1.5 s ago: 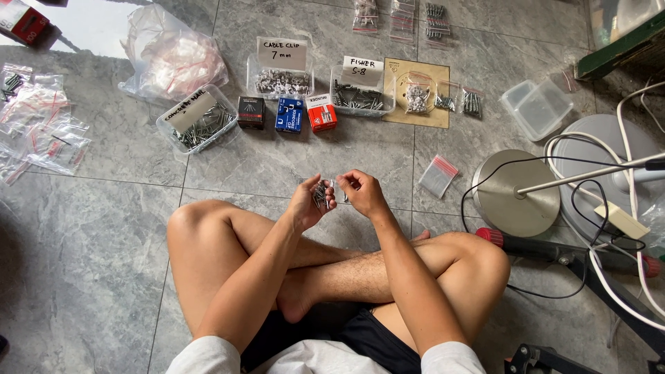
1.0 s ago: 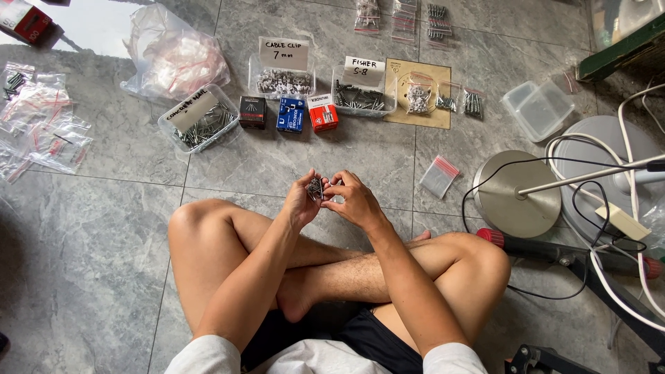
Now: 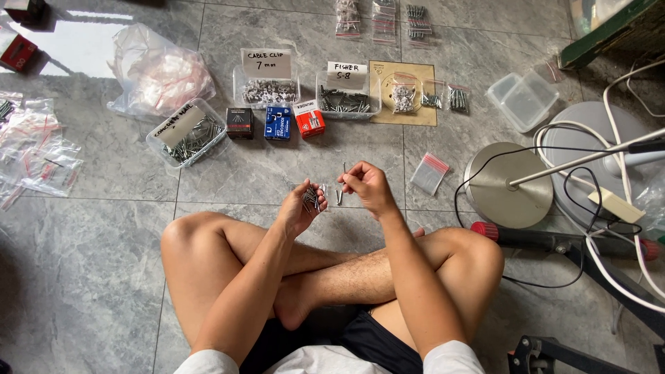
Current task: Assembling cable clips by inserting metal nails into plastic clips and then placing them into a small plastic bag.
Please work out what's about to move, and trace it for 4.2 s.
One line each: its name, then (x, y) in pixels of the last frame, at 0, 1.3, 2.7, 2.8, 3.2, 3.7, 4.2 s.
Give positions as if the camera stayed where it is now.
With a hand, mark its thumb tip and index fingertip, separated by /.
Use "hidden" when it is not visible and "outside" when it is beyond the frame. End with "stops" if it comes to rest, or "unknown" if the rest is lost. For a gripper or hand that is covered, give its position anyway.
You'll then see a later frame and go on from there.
single metal nail: (344, 169) (348, 205) hidden hidden hidden hidden hidden
right hand: (344, 177)/(348, 175) (354, 202)/(354, 197) (319, 211)/(319, 206) (319, 209)/(318, 206) (314, 204)/(314, 198) (336, 193)/(336, 173) (338, 179)/(339, 173)

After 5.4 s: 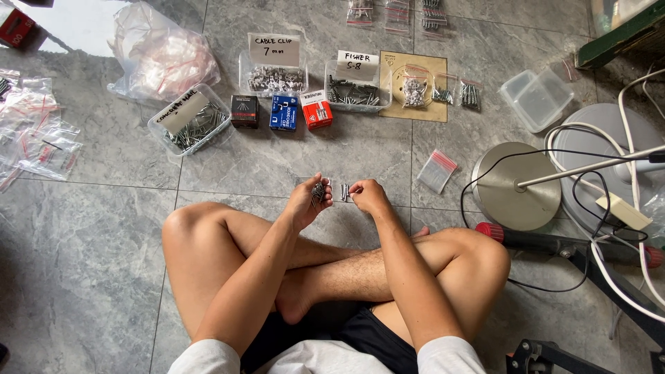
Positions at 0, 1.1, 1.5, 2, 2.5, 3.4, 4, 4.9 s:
single metal nail: hidden hidden hidden (339, 188) (361, 206) (355, 192) (351, 190) hidden
right hand: (353, 197)/(350, 193) (320, 199)/(321, 192) (321, 198)/(324, 192) (339, 194)/(339, 183) (359, 215)/(361, 204) (357, 196)/(358, 189) (356, 195)/(354, 183) (322, 203)/(320, 193)

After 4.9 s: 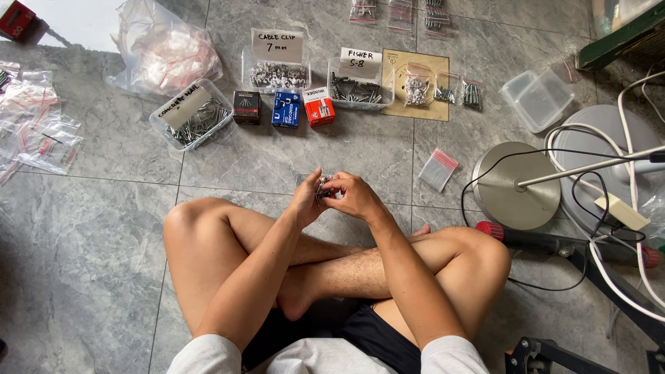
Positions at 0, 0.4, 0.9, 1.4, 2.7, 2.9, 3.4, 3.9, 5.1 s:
right hand: (324, 201)/(322, 191) (328, 193)/(326, 185) (350, 196)/(346, 183) (351, 193)/(350, 186) (360, 196)/(356, 193) (360, 196)/(356, 194) (335, 195)/(332, 182) (329, 197)/(328, 192) (354, 207)/(361, 196)

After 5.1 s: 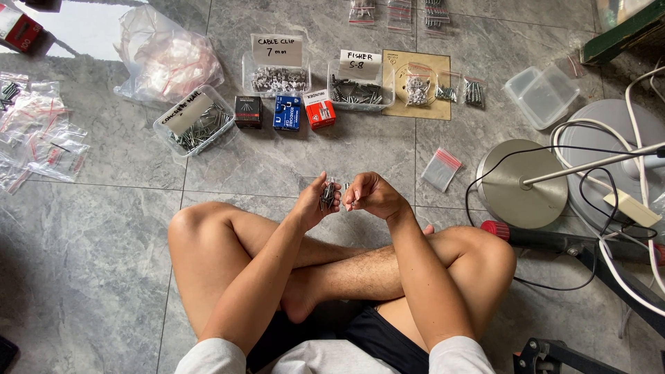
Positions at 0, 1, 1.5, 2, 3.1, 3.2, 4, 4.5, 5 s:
single metal nail: (350, 206) (358, 190) (357, 188) hidden hidden hidden hidden hidden hidden
single metal nail: hidden hidden hidden hidden (338, 179) (340, 178) (359, 181) (367, 193) (362, 192)
right hand: (353, 207)/(360, 196) (362, 194)/(360, 192) (360, 194)/(360, 187) (336, 189)/(335, 182) (341, 181)/(337, 175) (344, 182)/(340, 174) (362, 177)/(360, 170) (369, 193)/(371, 192) (365, 194)/(364, 193)

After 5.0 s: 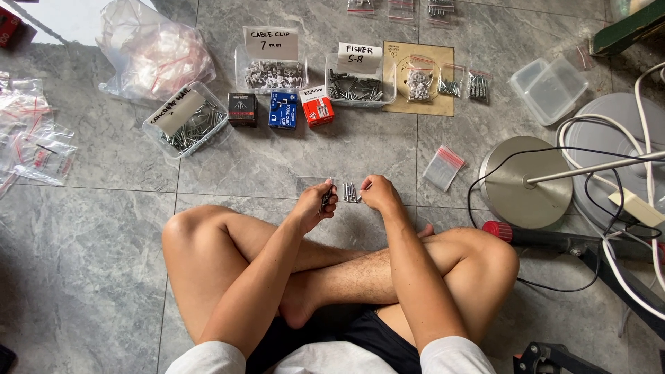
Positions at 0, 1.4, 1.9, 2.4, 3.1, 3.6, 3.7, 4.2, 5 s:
single metal nail: hidden hidden (335, 186) (347, 179) (342, 190) (352, 185) (352, 185) (366, 184) (358, 192)
right hand: (363, 194)/(362, 192) (338, 195)/(337, 193) (341, 185)/(340, 182) (352, 176)/(348, 172) (348, 185)/(344, 183) (355, 183)/(352, 180) (355, 182)/(350, 178) (368, 184)/(370, 181) (359, 204)/(359, 199)

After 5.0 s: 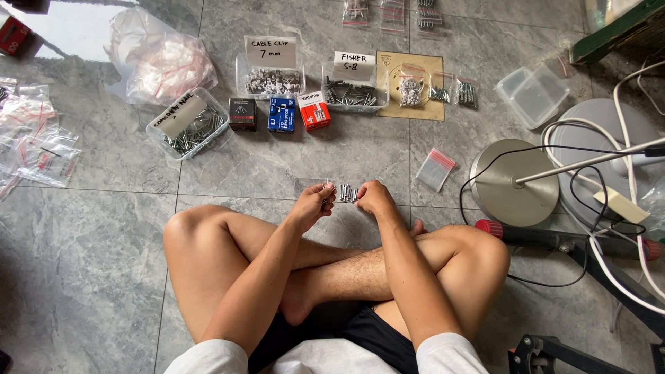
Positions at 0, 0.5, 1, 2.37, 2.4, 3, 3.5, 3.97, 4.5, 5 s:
right hand: (357, 206)/(357, 201) (354, 207)/(358, 201) (332, 196)/(332, 188) (358, 200)/(359, 188) (358, 200)/(359, 188) (362, 186)/(364, 175) (363, 194)/(361, 187) (361, 192)/(363, 184) (333, 195)/(331, 187) (335, 197)/(333, 188)

